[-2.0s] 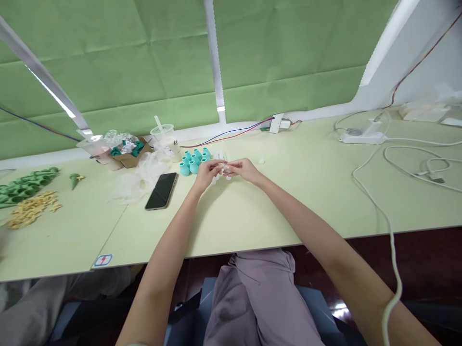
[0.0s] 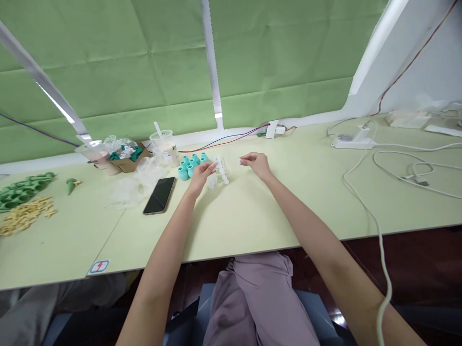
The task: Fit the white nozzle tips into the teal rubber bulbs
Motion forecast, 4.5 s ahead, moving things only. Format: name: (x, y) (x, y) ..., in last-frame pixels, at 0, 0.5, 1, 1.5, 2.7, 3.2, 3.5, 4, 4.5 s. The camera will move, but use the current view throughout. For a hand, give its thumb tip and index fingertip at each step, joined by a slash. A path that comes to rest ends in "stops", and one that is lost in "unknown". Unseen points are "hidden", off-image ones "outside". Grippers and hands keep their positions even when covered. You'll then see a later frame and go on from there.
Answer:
white nozzle tip: (241, 161) (227, 162) (228, 167) (229, 170) (229, 166) (230, 170) (229, 166) (234, 161) (231, 165)
white nozzle base: (216, 166) (222, 168) (224, 170) (225, 171) (225, 170) (225, 173) (224, 169) (231, 163) (228, 167)
left hand: (215, 164)/(217, 165) (223, 167)/(225, 168) (226, 169)/(227, 170) (226, 171)/(226, 175) (225, 167)/(226, 173) (227, 170)/(227, 176) (225, 165)/(227, 173) (209, 178)/(207, 174) (216, 183)/(213, 181)
right hand: (239, 161)/(240, 159) (227, 165)/(227, 162) (228, 168)/(229, 166) (230, 172)/(231, 172) (229, 168)/(226, 164) (229, 171)/(226, 169) (227, 169)/(224, 165) (235, 159)/(232, 158) (232, 163)/(230, 162)

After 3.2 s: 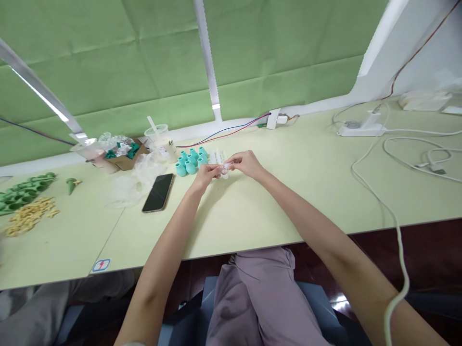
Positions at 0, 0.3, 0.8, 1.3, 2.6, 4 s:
teal rubber bulb: (180, 169) (180, 169) (180, 169) (180, 169) (180, 156) (212, 167)
white nozzle tip: (227, 165) (226, 161) (232, 155) (229, 159) (228, 158) (228, 163)
white nozzle base: (224, 168) (222, 164) (229, 157) (226, 162) (225, 160) (223, 164)
left hand: (225, 165)/(226, 171) (223, 160)/(225, 168) (208, 174)/(206, 170) (214, 179)/(212, 176) (184, 154)/(186, 151) (223, 166)/(220, 161)
right hand: (228, 166)/(225, 164) (225, 164)/(222, 160) (233, 153)/(231, 152) (231, 157)/(228, 156) (231, 156)/(229, 157) (227, 164)/(225, 160)

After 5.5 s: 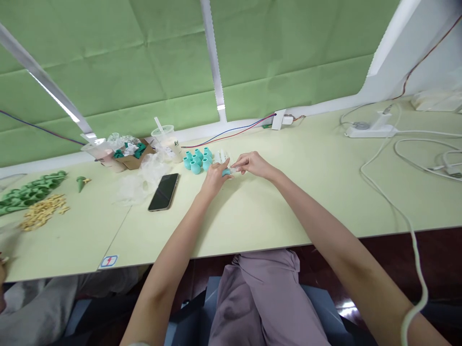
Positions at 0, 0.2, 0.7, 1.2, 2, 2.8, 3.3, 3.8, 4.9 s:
teal rubber bulb: (225, 172) (223, 170) (222, 166) (223, 167) (256, 150) (261, 153) (283, 150) (287, 148) (285, 152)
white nozzle tip: (237, 170) (235, 168) (236, 159) (228, 151) (263, 143) (267, 145) (284, 140) (291, 135) (289, 135)
white nozzle base: (232, 171) (231, 169) (231, 162) (226, 157) (260, 146) (265, 149) (283, 145) (289, 140) (288, 142)
left hand: (232, 175)/(231, 160) (232, 172)/(224, 148) (234, 165)/(219, 144) unknown
right hand: (234, 171)/(231, 169) (233, 166)/(230, 164) (232, 161)/(228, 151) (221, 170)/(219, 159) (259, 146)/(255, 149) (260, 148)/(262, 150) (281, 151)/(284, 147) (283, 149)/(294, 143) (230, 175)/(230, 176)

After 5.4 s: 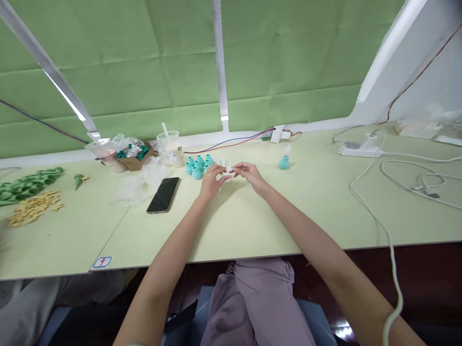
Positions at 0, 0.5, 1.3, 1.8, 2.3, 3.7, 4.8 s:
white nozzle tip: (229, 174) (219, 167) (227, 173) (228, 174) (229, 176) (231, 174) (229, 171)

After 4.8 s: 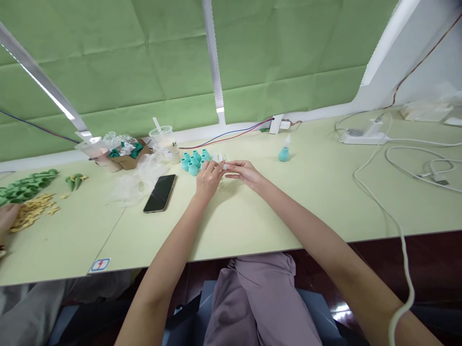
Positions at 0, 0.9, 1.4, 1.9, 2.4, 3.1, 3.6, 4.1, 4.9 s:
white nozzle tip: (225, 166) (231, 164) (254, 164) (253, 165) hidden hidden hidden hidden hidden
white nozzle base: hidden hidden (226, 174) (224, 174) (222, 167) (213, 165) (215, 165) (222, 165) (223, 167)
left hand: (225, 169)/(225, 163) (227, 168)/(225, 160) (207, 163)/(208, 161) (206, 162)/(207, 161) (218, 166)/(220, 163) (215, 164)/(217, 160) (216, 163)/(218, 160) (222, 165)/(225, 164) (225, 165)/(226, 164)
right hand: (226, 166)/(225, 165) (233, 162)/(232, 162) (254, 165)/(254, 165) (223, 176)/(219, 168) (223, 167)/(225, 166) (235, 167)/(233, 169) (231, 159)/(231, 159) (228, 162)/(226, 162) (227, 164)/(225, 164)

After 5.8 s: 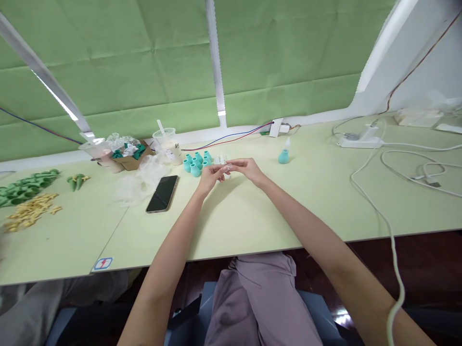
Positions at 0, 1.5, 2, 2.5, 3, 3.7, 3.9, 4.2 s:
white nozzle tip: hidden hidden hidden (253, 166) (232, 165) stops
right hand: (229, 167)/(226, 163) (227, 172)/(225, 167) (229, 168)/(227, 165) (250, 169)/(248, 160) (231, 166)/(233, 163) (232, 167)/(234, 166) stops

